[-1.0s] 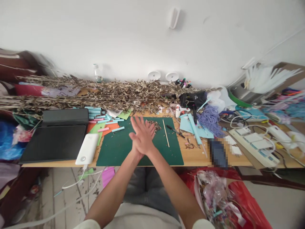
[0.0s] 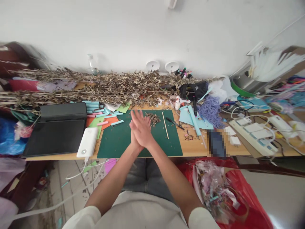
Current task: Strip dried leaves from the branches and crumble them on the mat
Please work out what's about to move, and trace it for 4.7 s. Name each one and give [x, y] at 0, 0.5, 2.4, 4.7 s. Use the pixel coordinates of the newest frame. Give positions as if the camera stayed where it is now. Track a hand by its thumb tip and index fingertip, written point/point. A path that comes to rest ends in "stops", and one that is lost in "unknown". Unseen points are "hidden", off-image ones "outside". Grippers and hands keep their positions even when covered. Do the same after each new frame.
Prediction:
right hand: [131, 127]/[133, 113] [136, 125]/[139, 111] stops

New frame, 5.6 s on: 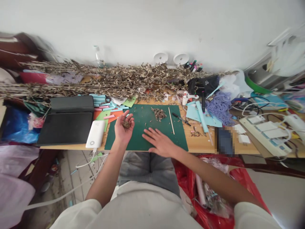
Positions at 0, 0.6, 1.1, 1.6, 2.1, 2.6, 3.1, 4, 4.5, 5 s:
wad of crumbled dried leaves: [126, 124] [126, 127] [131, 127] [128, 129] [127, 131] [126, 133] [130, 133] [127, 133] stops
thin wooden stick: [171, 121] [171, 121] [171, 121] [168, 111] [167, 117] [161, 118] [178, 126] [172, 117] [162, 112] [137, 117]
left hand: [123, 116]/[127, 111] [125, 118]/[128, 113] [131, 121]/[132, 117] [128, 123]/[130, 119] [128, 125]/[129, 122] [127, 127]/[128, 123] [130, 127]/[131, 124] [127, 128]/[128, 125] [127, 129]/[129, 125] [125, 129]/[126, 125]
right hand: [148, 151]/[143, 135] [146, 132]/[146, 118] [153, 137]/[160, 126] [171, 118]/[172, 118] [177, 125]/[176, 127] [173, 120]/[172, 122] [187, 137]/[186, 139] [178, 126]/[178, 128] [174, 114]/[172, 115] [141, 124]/[140, 126]

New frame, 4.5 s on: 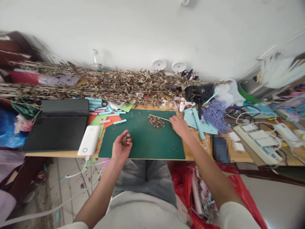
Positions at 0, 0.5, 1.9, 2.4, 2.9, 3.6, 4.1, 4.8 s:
thin wooden stick: [160, 118] [135, 123] [173, 124] stops
small pile of dried leaf bits: [156, 122] [163, 124] stops
left hand: [125, 135]/[127, 131] [122, 135]/[124, 131] [141, 126]/[147, 119] [142, 126]/[149, 118] [146, 120]/[149, 113] [139, 122]/[150, 114] [139, 122]/[152, 114] [138, 120]/[147, 111]
right hand: [172, 120]/[171, 121] [139, 130]/[138, 132] [133, 134]/[135, 118] [146, 127]/[148, 114] [144, 129]/[148, 114] [148, 124]/[152, 111] [149, 122]/[155, 107] [147, 125]/[154, 110]

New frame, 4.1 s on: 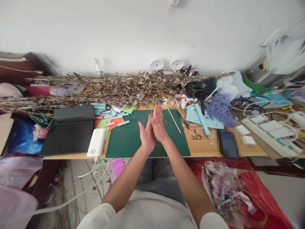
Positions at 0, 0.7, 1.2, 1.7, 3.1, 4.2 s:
right hand: [148, 121]/[154, 107] [147, 124]/[153, 110] [146, 123]/[154, 110] [144, 124]/[151, 109] [141, 127]/[148, 112] [156, 135]/[156, 129]

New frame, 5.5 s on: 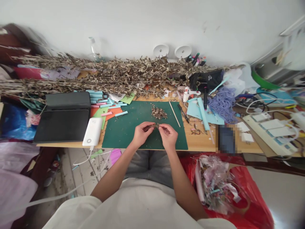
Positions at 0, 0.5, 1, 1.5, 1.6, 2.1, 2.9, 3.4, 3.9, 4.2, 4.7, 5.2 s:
short light blue paper tube: [122, 114] [122, 114] [122, 114] [122, 114] [122, 114] [122, 114] [122, 114] [124, 113] [139, 118] [148, 120] stops
left hand: [154, 128]/[155, 124] [153, 127]/[153, 123] [154, 128]/[153, 125] [154, 128]/[155, 125] [155, 128]/[155, 126] [154, 128]/[153, 126] [148, 124]/[151, 121] [125, 114]/[126, 113] [141, 120]/[141, 118] [149, 122]/[149, 120] stops

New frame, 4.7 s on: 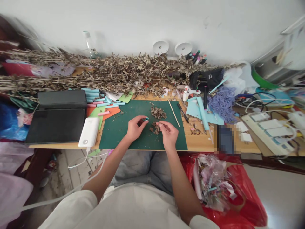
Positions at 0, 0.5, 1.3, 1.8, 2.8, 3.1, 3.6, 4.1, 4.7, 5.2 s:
wad of crumbled dried leaves: [155, 128] [155, 129] [155, 129] [155, 129] [153, 123] stops
right hand: [161, 124]/[160, 122] [162, 124]/[162, 125] [166, 123]/[164, 122] [166, 122]/[164, 120] [149, 123]/[148, 119] [150, 122]/[147, 120] [148, 124]/[151, 115] [151, 121]/[148, 121] [151, 120]/[148, 120] [148, 123]/[148, 113]

